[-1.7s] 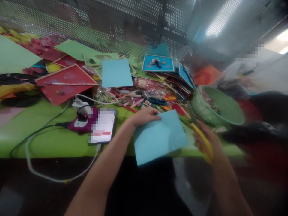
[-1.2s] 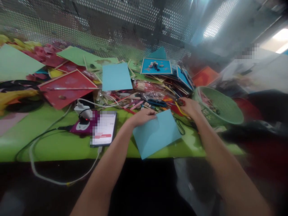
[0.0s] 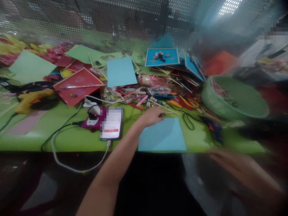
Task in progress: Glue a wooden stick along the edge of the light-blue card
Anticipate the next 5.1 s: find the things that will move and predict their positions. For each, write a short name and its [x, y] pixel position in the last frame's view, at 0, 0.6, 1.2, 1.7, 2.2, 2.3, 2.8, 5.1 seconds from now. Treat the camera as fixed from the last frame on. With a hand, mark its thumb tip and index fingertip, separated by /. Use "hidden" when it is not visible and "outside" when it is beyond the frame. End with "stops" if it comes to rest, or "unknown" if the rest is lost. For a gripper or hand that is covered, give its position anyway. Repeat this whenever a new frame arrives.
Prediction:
thin wooden stick: [166, 109] [162, 106] [159, 118] [158, 119] [157, 119] [159, 119] [160, 119] [158, 113]
left hand: [162, 119]/[165, 116] [147, 100]/[148, 102] [145, 109]/[144, 111] [144, 113]/[144, 115] [145, 118]/[146, 118] [145, 118]/[145, 118] [144, 118]/[146, 119] [147, 136]/[151, 132]
right hand: [215, 159]/[207, 155] [174, 112]/[174, 113] [173, 119]/[172, 121] [171, 120]/[170, 121] [172, 119]/[170, 121] [175, 115]/[173, 117] [175, 118]/[175, 120] unknown

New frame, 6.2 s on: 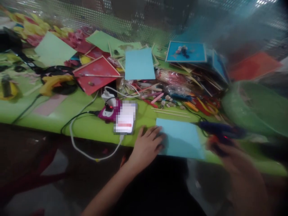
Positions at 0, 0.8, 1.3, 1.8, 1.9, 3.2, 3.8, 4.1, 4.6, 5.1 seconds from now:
dark blue glue gun: [222, 132] [174, 121] [175, 122] [174, 122] [174, 122] [174, 123] [178, 123] stops
right hand: [216, 141]/[211, 139] [174, 128]/[177, 134] [174, 128]/[177, 135] [174, 128]/[176, 134] [174, 128]/[177, 135] [174, 129]/[177, 135] [177, 130]/[180, 136] [175, 129]/[177, 134] [177, 131]/[178, 132] [178, 129]/[180, 136]

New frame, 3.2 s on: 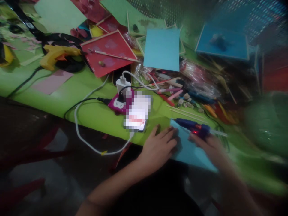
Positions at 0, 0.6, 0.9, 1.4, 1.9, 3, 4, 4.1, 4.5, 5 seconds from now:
dark blue glue gun: [196, 128] [201, 130] [198, 129] [200, 130] [201, 130] [199, 129] [209, 133] stops
right hand: [191, 134]/[191, 140] [196, 136]/[195, 143] [193, 135]/[191, 139] [194, 137]/[193, 137] [196, 136]/[195, 142] [193, 134]/[194, 141] [202, 139]/[203, 147] stops

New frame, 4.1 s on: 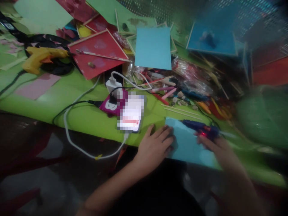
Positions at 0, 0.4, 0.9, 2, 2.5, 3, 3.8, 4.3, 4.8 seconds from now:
dark blue glue gun: [204, 130] [203, 130] [204, 130] [208, 131] [206, 130] [205, 130] [210, 132] [210, 132] [214, 133]
right hand: [198, 135]/[197, 142] [199, 135]/[197, 141] [198, 135]/[198, 143] [203, 136]/[202, 145] [202, 136]/[201, 145] [201, 136]/[201, 145] [206, 138]/[206, 146] [205, 137]/[205, 146] [208, 138]/[205, 144]

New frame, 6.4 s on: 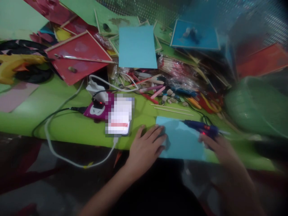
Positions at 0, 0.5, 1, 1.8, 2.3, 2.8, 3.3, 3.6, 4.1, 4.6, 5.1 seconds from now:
dark blue glue gun: [205, 129] [204, 129] [211, 131] [206, 130] [207, 130] [209, 131] [210, 131] [212, 132] [209, 131] [209, 131] [216, 133]
left hand: [164, 145]/[166, 137] [163, 144]/[166, 137] [170, 150]/[175, 139] [177, 152]/[179, 139] [177, 151]/[180, 139] stops
right hand: [200, 134]/[201, 142] [199, 134]/[201, 143] [205, 135]/[207, 146] [202, 135]/[203, 144] [203, 136]/[204, 144] [204, 137]/[206, 146] [206, 137]/[207, 145] [207, 138]/[208, 146] [204, 137]/[205, 144] [204, 137]/[205, 145] [210, 138]/[206, 140]

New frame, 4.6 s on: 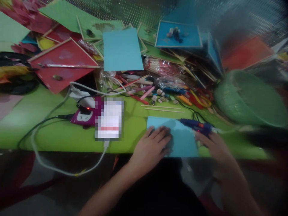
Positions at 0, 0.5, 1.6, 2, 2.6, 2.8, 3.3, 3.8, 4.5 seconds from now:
dark blue glue gun: [199, 127] [206, 128] [201, 127] [204, 127] [210, 128] [208, 128] [204, 128] [204, 127] [211, 128]
left hand: [169, 149]/[172, 137] [168, 148]/[171, 138] [169, 149]/[171, 137] [168, 148]/[171, 137] [171, 152]/[173, 137] [184, 158]/[183, 140] [185, 158]/[187, 138] stops
right hand: [195, 133]/[197, 140] [200, 133]/[198, 135] [197, 133]/[198, 139] [198, 133]/[200, 139] [205, 134]/[206, 141] [203, 134]/[204, 141] [200, 133]/[202, 142] [201, 133]/[202, 141] [206, 133]/[206, 141]

